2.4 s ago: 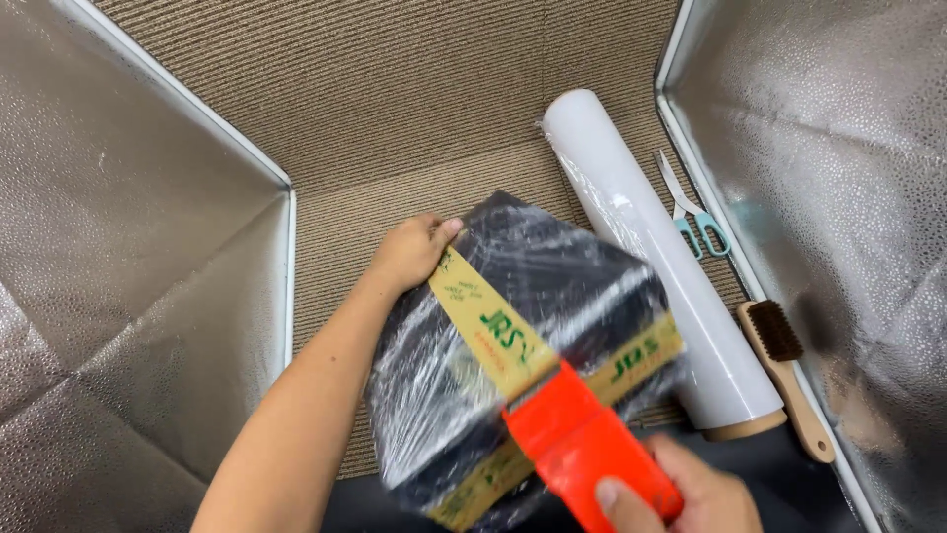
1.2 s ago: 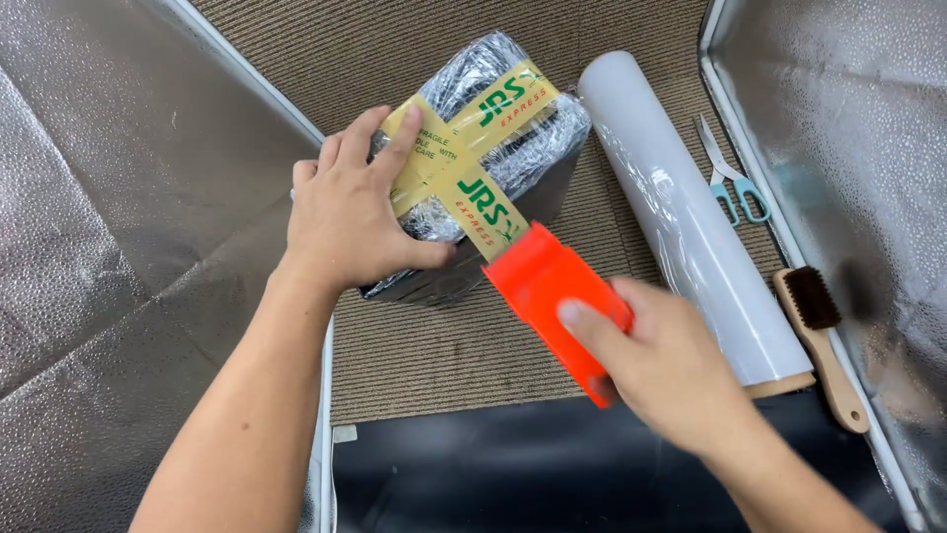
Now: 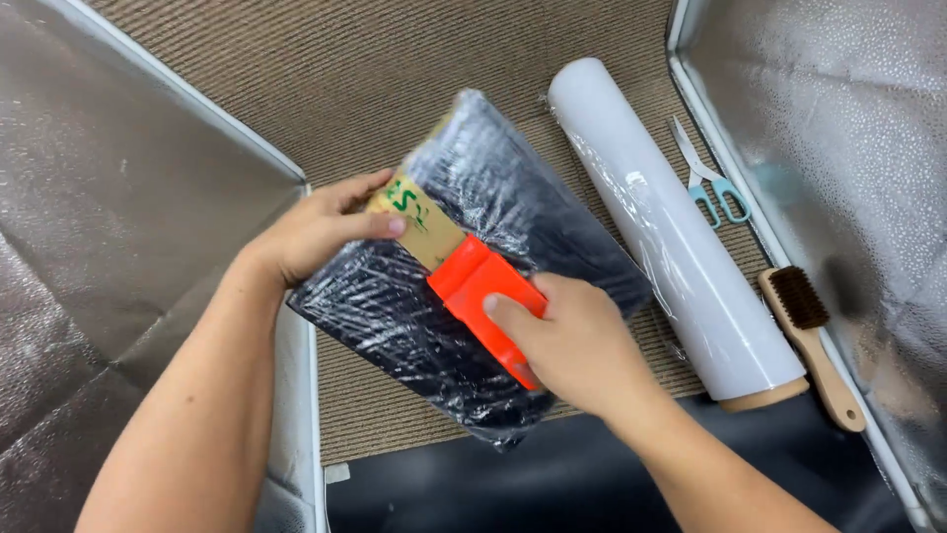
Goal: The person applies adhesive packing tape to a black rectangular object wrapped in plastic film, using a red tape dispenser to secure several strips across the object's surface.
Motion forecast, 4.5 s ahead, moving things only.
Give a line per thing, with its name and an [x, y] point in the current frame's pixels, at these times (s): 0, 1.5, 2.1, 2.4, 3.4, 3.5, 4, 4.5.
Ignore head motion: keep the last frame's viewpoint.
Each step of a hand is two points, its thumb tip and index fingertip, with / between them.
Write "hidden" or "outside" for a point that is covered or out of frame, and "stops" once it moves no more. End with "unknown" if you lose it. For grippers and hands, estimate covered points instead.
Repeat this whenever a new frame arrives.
black box wrapped in plastic film: [466, 266] [467, 259] [466, 259] [493, 293] [446, 223] [435, 214] stops
red tape dispenser: [491, 306] [554, 363] [558, 369] [554, 367] [453, 237] [523, 285] [527, 324] [503, 286]
left hand: [403, 230]/[396, 175] [401, 175]/[403, 167] [401, 174]/[402, 164] [415, 191]/[427, 201] [449, 301]/[323, 131] [431, 284]/[346, 137] [465, 231]/[410, 156] [478, 251]/[410, 148]
right hand: [496, 304]/[530, 336] [559, 360]/[593, 391] [565, 382]/[583, 397] [566, 381]/[585, 407] [462, 209]/[514, 262] [526, 266]/[572, 318] [533, 331]/[560, 364] [502, 300]/[551, 315]

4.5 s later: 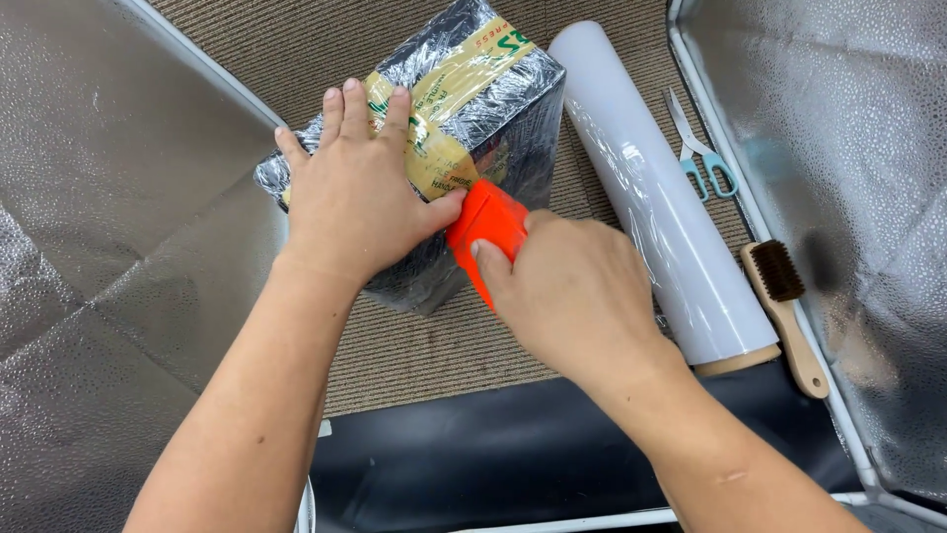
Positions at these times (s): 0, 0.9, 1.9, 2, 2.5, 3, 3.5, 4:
black box wrapped in plastic film: [429, 155] [438, 174] [420, 170] [418, 174] [411, 175] [391, 89] [409, 236] [433, 231]
red tape dispenser: [488, 234] [485, 215] [574, 353] [561, 363] [618, 361] [692, 332] [667, 313] [630, 315]
left hand: [465, 200]/[399, 88] [483, 209]/[419, 103] [495, 194]/[377, 89] [467, 188]/[374, 91] [435, 192]/[355, 81] [387, 199]/[308, 79] [308, 336]/[286, 295] [377, 311]/[318, 250]
right hand: [487, 247]/[536, 266] [496, 257]/[516, 263] [575, 364]/[607, 383] [567, 367]/[600, 394] [627, 359]/[641, 398] [720, 326]/[694, 337] [695, 308]/[678, 328] [653, 325]/[646, 348]

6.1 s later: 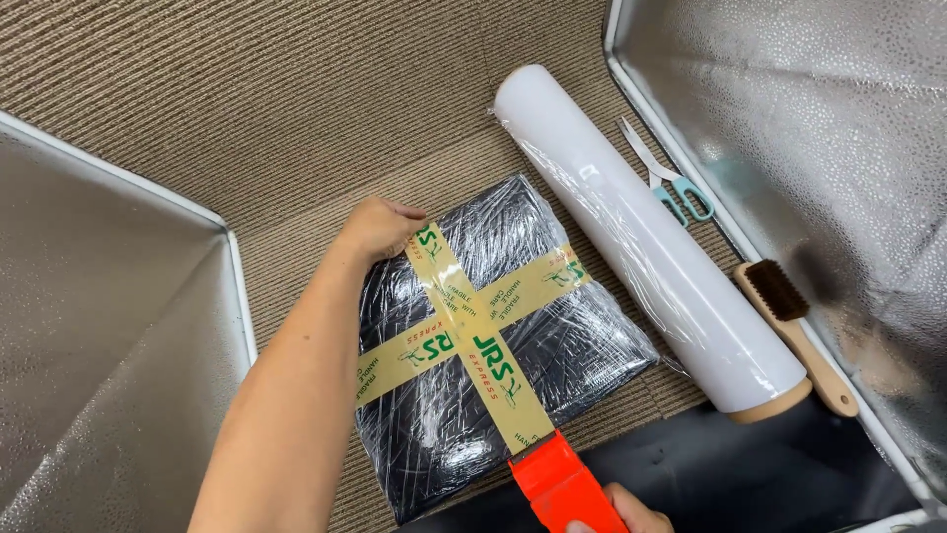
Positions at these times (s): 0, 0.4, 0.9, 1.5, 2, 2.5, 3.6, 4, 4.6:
black box wrapped in plastic film: [481, 341] [480, 342] [432, 308] [415, 245] [406, 243] [409, 332] [396, 295] [388, 277] [436, 323]
red tape dispenser: [565, 489] [550, 481] [459, 363] [430, 337] [485, 375] [497, 322] [456, 351] [531, 402] [563, 413]
left hand: [427, 222]/[427, 224] [449, 208]/[414, 260] [381, 246]/[373, 207] [387, 377]/[300, 206] [385, 360]/[316, 196] [364, 348]/[338, 228] [316, 249]/[331, 200] [350, 237]/[290, 164] [355, 227]/[353, 236]
right hand: [554, 518]/[579, 518] [546, 513]/[565, 510] [462, 381]/[510, 417] [429, 345]/[479, 393] [494, 395]/[496, 390] [512, 308]/[498, 308] [464, 363]/[507, 383] [537, 411]/[565, 426] [572, 424]/[601, 451]

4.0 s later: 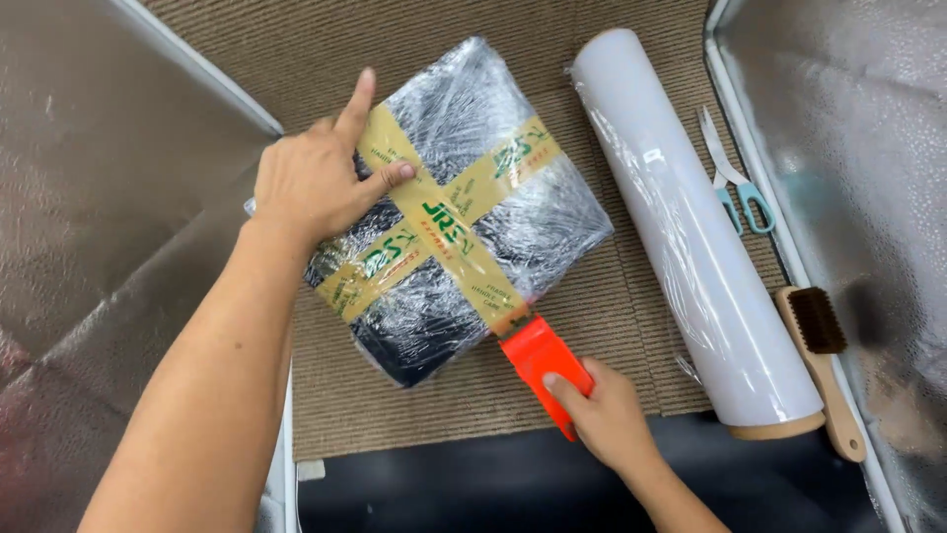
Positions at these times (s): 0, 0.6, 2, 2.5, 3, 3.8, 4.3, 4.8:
black box wrapped in plastic film: [441, 215] [477, 271] [473, 250] [475, 238] [463, 242] [457, 240] [459, 243] [441, 234]
red tape dispenser: [547, 370] [588, 384] [565, 385] [568, 384] [544, 366] [655, 489] outside outside
left hand: [415, 165]/[371, 79] [422, 156]/[414, 167] [479, 279]/[448, 187] [519, 248]/[446, 179] [523, 250]/[454, 183] [525, 287]/[449, 190] [511, 284]/[453, 161] [481, 285]/[439, 151]
right hand: [551, 380]/[575, 402] [594, 395]/[616, 427] [554, 369]/[579, 395] [550, 362]/[573, 382] [528, 353]/[584, 361] [633, 511]/[660, 494] outside [802, 462]/[805, 417]

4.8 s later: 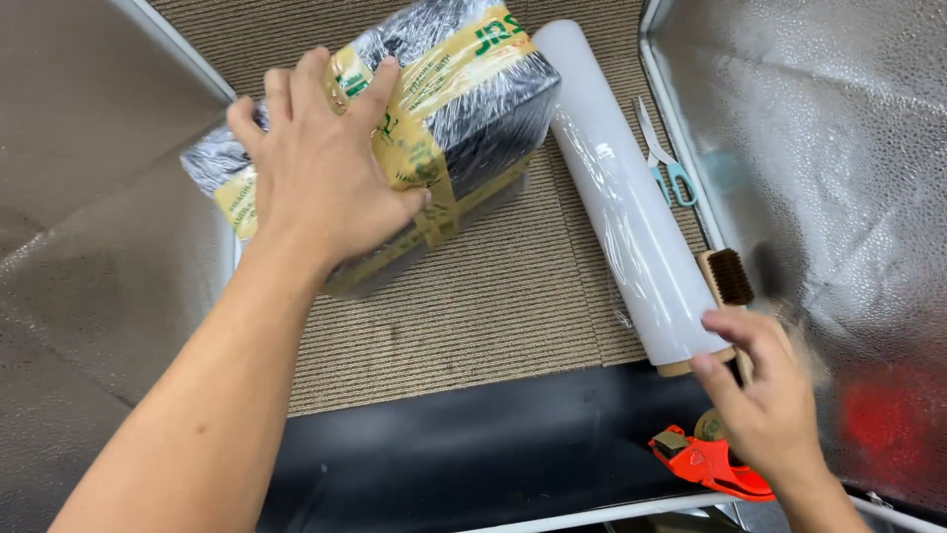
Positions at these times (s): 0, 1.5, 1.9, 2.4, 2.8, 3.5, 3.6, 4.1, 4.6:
black box wrapped in plastic film: [392, 148] [416, 254] [418, 258] [412, 258] [428, 271] [440, 280] [441, 282] [428, 219] [435, 255]
left hand: [429, 200]/[391, 67] [402, 284]/[382, 238] [408, 326]/[347, 263] [417, 185]/[394, 129] [426, 179]/[367, 173] [358, 269]/[367, 284] [357, 269]/[370, 281] [136, 281]/[244, 208] [338, 355]/[326, 274]
right hand: [702, 357]/[705, 323] [383, 198]/[381, 136] [342, 221]/[371, 150] [486, 257]/[552, 204] [476, 356]/[517, 322] [497, 238]/[514, 220] [497, 237]/[517, 215] [669, 197]/[573, 165] [552, 317]/[556, 258]

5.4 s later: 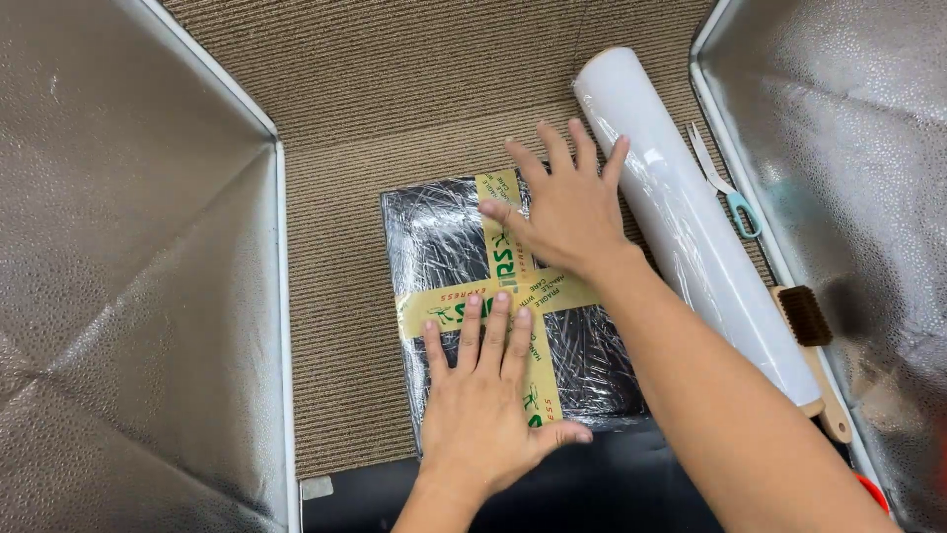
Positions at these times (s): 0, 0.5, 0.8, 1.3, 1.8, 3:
black box wrapped in plastic film: [515, 303] [511, 304] [507, 306] [507, 306] [517, 302] [548, 294]
left hand: [592, 427]/[524, 306] [551, 442]/[496, 395] [425, 445]/[394, 412] [445, 427]/[404, 392] [444, 445]/[405, 391] [424, 454]/[364, 375]
right hand: [483, 201]/[510, 150] [484, 198]/[518, 157] [479, 197]/[515, 159] [477, 192]/[516, 142] [649, 392]/[640, 305] [634, 378]/[631, 330]

